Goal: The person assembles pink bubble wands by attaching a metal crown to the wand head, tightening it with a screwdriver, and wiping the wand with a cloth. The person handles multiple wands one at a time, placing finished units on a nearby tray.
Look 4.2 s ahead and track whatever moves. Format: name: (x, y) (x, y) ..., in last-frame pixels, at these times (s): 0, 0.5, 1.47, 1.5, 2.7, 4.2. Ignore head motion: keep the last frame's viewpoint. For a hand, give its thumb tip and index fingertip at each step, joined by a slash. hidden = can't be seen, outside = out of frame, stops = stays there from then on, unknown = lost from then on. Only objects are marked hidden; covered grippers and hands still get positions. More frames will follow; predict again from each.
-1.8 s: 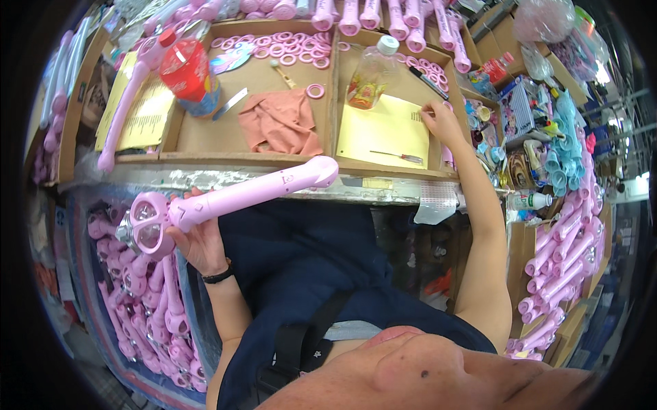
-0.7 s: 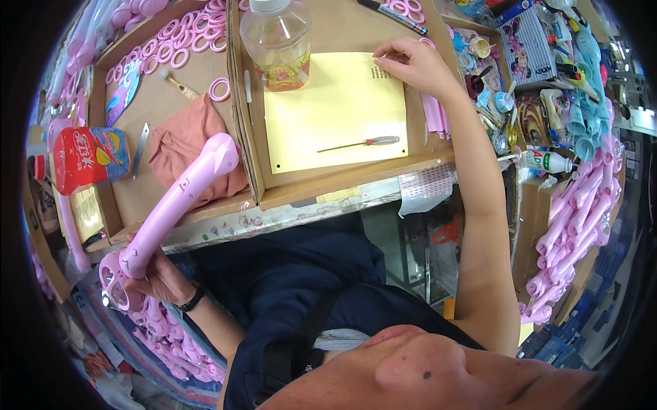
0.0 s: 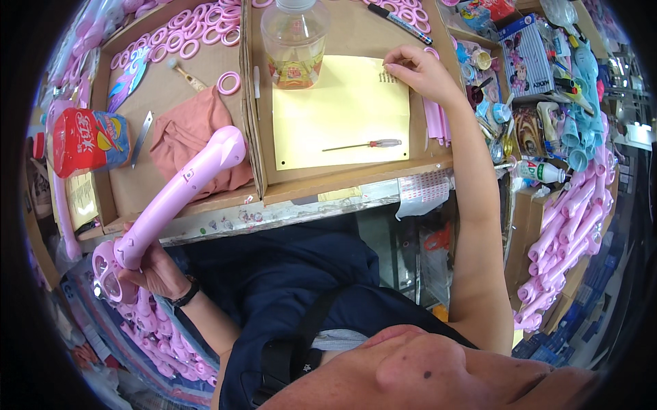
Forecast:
pink bubble wand with silver crown: (161, 210) (161, 209) (161, 209) (161, 209) (147, 155) (132, 183)
clear printed label: (388, 75) (395, 70) (386, 58) (386, 58) (394, 43) (418, 26)
left hand: (123, 278)/(117, 239) (123, 279)/(116, 240) (124, 278)/(117, 239) (124, 278)/(117, 239) (123, 203)/(128, 179) (225, 251)/(232, 239)
right hand: (388, 68)/(385, 62) (393, 58)/(393, 54) (393, 46)/(392, 42) (394, 46)/(392, 42) (395, 53)/(402, 28) (416, 37)/(441, 23)

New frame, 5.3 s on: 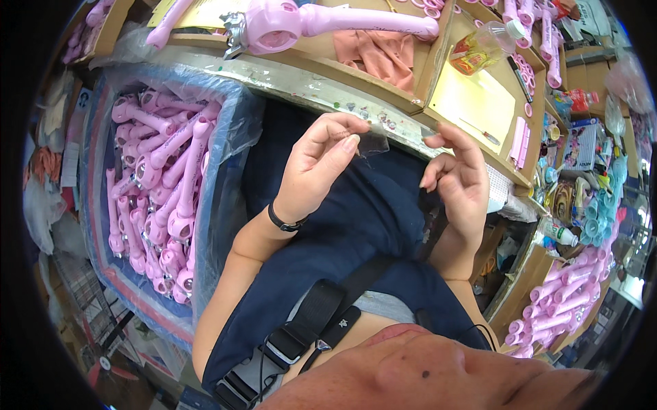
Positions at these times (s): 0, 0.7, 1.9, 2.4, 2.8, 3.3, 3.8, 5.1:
clear printed label: (371, 141) (375, 152) (371, 159) (379, 157) (374, 154) (356, 133) (367, 139) hidden
left hand: (351, 144)/(354, 148) (354, 151)/(359, 154) (362, 166)/(357, 169) (367, 164)/(359, 165) (365, 160)/(359, 163) (344, 136)/(344, 142) (353, 141)/(358, 140) (374, 154)/(377, 144)
right hand: (426, 177)/(441, 123) (387, 157)/(371, 177) (398, 165)/(387, 165) (402, 164)/(386, 167) (398, 158)/(385, 162) (412, 160)/(405, 165) (420, 163)/(411, 165) (535, 226)/(527, 228)

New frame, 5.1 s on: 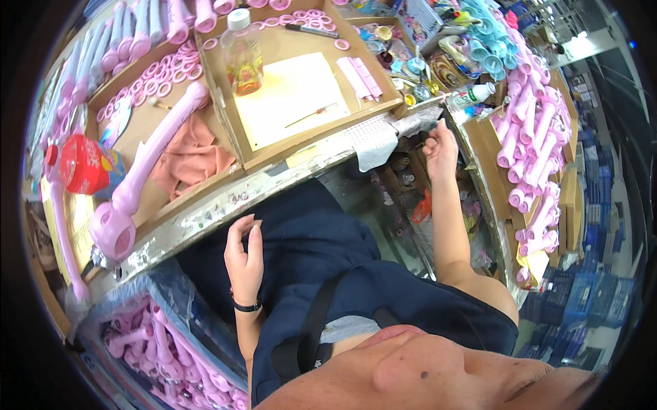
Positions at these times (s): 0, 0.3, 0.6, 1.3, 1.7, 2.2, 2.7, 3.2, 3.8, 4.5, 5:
yellow label backing sheet: (289, 100) (289, 100) (289, 100) (289, 100) (289, 100) (289, 100) (284, 99) (333, 24) (304, 177) (265, 221) (264, 243)
clear bottle with white cap and yellow label: (242, 54) (242, 54) (242, 54) (242, 54) (242, 54) (242, 54) (237, 53) (215, 44) (219, 54) stops
left hand: (254, 229)/(251, 218) (256, 231)/(252, 222) (255, 230)/(253, 222) (249, 233)/(247, 225) (249, 237)/(246, 228) (256, 244)/(251, 237) (254, 64)/(203, 36) (228, 30)/(196, 21) (238, 228)/(228, 233) (243, 266)/(227, 244) (299, 252)/(278, 224)
right hand: (440, 121)/(437, 130) (439, 107)/(439, 115) (427, 109)/(428, 121) (414, 108)/(409, 125) (423, 140)/(414, 153) (326, 61)/(330, 62) (313, 60)/(315, 66) (379, 30)/(369, 22) (390, 185)/(372, 169) (325, 209)/(306, 181) (308, 238)/(292, 213)

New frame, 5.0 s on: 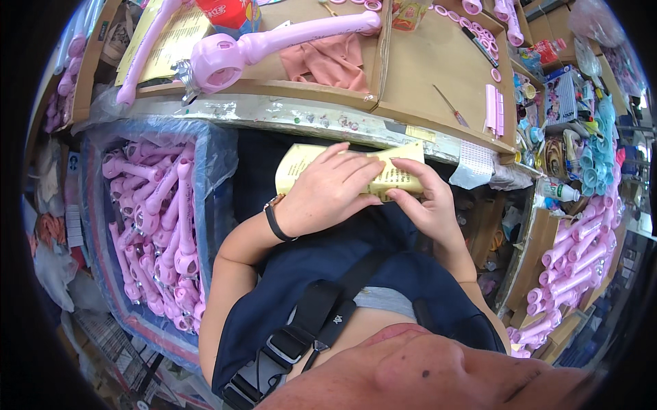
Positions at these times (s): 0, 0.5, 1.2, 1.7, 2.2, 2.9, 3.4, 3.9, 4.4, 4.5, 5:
yellow label backing sheet: (354, 172) (360, 197) (370, 196) (379, 194) (412, 163) (423, 106) (436, 92) (438, 89) (429, 86) stops
clear bottle with white cap and yellow label: (410, 12) (410, 12) (410, 12) (410, 12) (410, 12) (410, 12) (410, 12) (464, 8) (492, 60) stops
small screwdriver: (451, 107) (451, 107) (451, 107) (451, 107) (451, 107) (475, 91) hidden hidden hidden hidden hidden
left hand: (372, 202)/(379, 166) (377, 202)/(377, 184) (332, 198)/(314, 196) (320, 172)/(300, 185) (294, 124)/(319, 123) (356, 69)/(366, 53) (401, 58)/(403, 46) (402, 54)/(400, 50) (419, 65)/(419, 45) (412, 91)/(417, 71) (274, 97)/(285, 84)
right hand: (390, 197)/(394, 167) (393, 200)/(394, 185) (435, 175)/(436, 168) (434, 160)/(431, 152) (474, 130)/(471, 121) (478, 98)/(484, 96) (451, 35)/(463, 26) outside (471, 48)/(500, 38) (440, 45)/(456, 25) (405, 47)/(417, 33)

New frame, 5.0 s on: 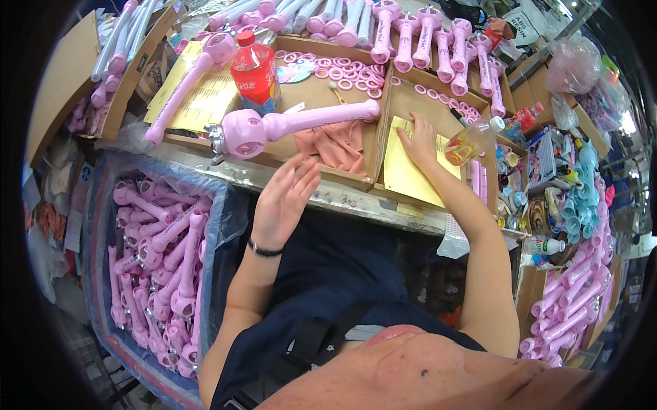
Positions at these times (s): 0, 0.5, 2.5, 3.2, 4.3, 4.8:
pink bubble wand with silver crown: (294, 121) (288, 119) (279, 197) (278, 196) (275, 197) (270, 202)
left hand: (289, 172)/(298, 162) (288, 111)/(288, 107) (292, 189)/(286, 184) (289, 189)/(284, 185) (286, 188)/(282, 183) (279, 192)/(275, 186)
right hand: (400, 130)/(411, 117) (405, 127)/(406, 121) (404, 127)/(404, 121) (403, 129)/(405, 124) (408, 145)/(419, 135) (417, 137)/(419, 133)

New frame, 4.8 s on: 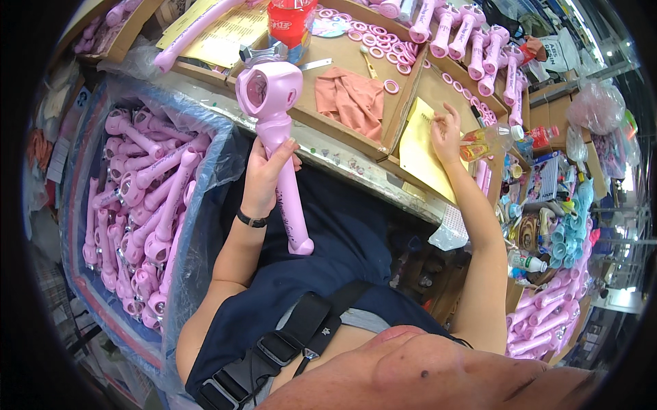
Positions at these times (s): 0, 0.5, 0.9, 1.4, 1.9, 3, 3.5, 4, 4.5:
pink bubble wand with silver crown: (278, 150) (256, 152) (276, 166) (279, 180) (279, 179) (272, 128) (327, 89) (310, 118) (312, 135)
clear printed label: (433, 119) (453, 116) (420, 134) (341, 177) (339, 177) (338, 179) (335, 156) (323, 180) (325, 193)
left hand: (290, 141)/(286, 134) (229, 136)/(252, 114) (266, 184)/(247, 126) (293, 206)/(267, 165) (296, 205)/(268, 164) (276, 157)/(289, 80) (319, 112)/(338, 118) (303, 140)/(325, 139) (313, 142)/(324, 133)
right hand: (434, 123)/(437, 119) (450, 113)/(455, 107) (451, 205)/(465, 212) (362, 174)/(366, 168) (357, 174)/(361, 168) (349, 209)/(349, 173) (312, 208)/(318, 186) (317, 215)/(331, 194) (316, 228)/(328, 210)

